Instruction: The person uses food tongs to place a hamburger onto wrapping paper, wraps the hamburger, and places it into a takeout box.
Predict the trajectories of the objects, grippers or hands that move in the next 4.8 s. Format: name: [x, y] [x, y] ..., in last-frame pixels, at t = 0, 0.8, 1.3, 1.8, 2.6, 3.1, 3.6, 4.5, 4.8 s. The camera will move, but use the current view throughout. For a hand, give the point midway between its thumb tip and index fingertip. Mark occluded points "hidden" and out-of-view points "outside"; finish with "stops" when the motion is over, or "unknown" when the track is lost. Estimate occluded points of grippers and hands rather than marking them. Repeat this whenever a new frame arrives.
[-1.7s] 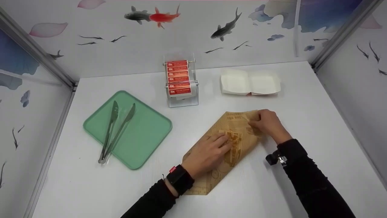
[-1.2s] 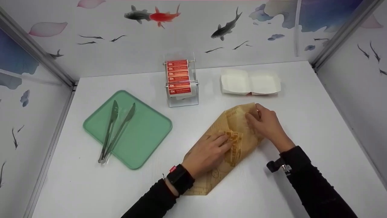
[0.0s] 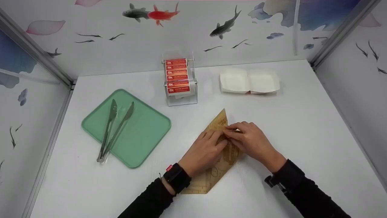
left hand: [226, 145] [228, 144] [227, 144] [227, 144] [228, 144] [224, 142] [218, 114] [218, 116] [222, 114]
right hand: [228, 136] [238, 133] [251, 138] [255, 141] [224, 141] [224, 141] [223, 143] [225, 145] [226, 145]

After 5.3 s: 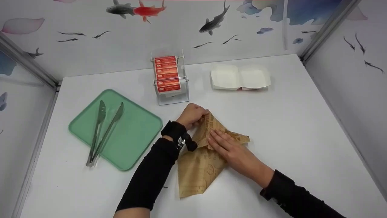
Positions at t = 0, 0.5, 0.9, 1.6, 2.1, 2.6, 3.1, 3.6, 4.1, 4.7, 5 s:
left hand: [210, 114] [209, 115] [211, 114] [221, 135] [223, 135] [224, 134] [224, 136] [221, 136] [221, 135] [206, 152] [173, 179]
right hand: [219, 146] [218, 147] [218, 146] [222, 145] [241, 136] [246, 139] [238, 135] [220, 131] stops

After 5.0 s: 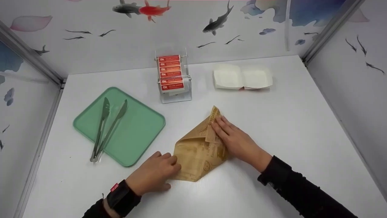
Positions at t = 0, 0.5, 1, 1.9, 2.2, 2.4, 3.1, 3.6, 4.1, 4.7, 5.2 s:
hamburger in brown printed wrapping paper: [204, 147] [204, 147] [204, 145] [211, 142] [213, 141] [214, 140] [217, 139] [218, 138] [219, 139] [221, 139] [222, 138]
left hand: [175, 175] [178, 171] [183, 162] [209, 142] [216, 135] [218, 133] [220, 131] [221, 130] stops
right hand: [221, 131] [221, 131] [222, 131] [220, 133] [220, 134] [222, 131] [223, 136] [225, 138] [224, 159] [225, 164] [224, 165]

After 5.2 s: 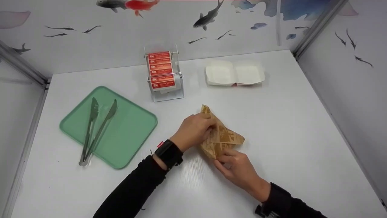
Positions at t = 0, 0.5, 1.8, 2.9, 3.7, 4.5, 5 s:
hamburger in brown printed wrapping paper: [216, 136] [216, 137] [211, 137] [206, 135] stops
left hand: [217, 128] [216, 127] [212, 129] [186, 137] stops
right hand: [218, 163] [221, 154] [214, 128] [214, 128] [216, 127] [213, 128] [210, 134]

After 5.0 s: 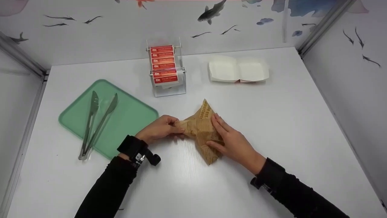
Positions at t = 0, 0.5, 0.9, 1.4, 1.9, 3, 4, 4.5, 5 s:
left hand: [187, 132] [195, 123] [212, 130] [212, 130] [211, 131] [214, 132] [182, 136] stops
right hand: [212, 131] [212, 129] [212, 129] [224, 145] [222, 162] [213, 130] [208, 137] [210, 139] [211, 143]

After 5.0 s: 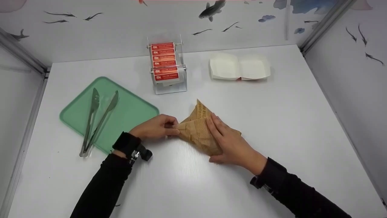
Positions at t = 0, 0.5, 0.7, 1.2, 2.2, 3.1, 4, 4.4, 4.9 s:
hamburger in brown printed wrapping paper: [204, 130] [203, 130] [203, 130] [203, 132] [200, 133] stops
left hand: [181, 134] [180, 130] [179, 128] [192, 124] [210, 128] [210, 134] stops
right hand: [211, 141] [210, 132] [210, 130] [209, 130] [207, 118] [164, 79] [158, 71] [156, 71] [160, 77]

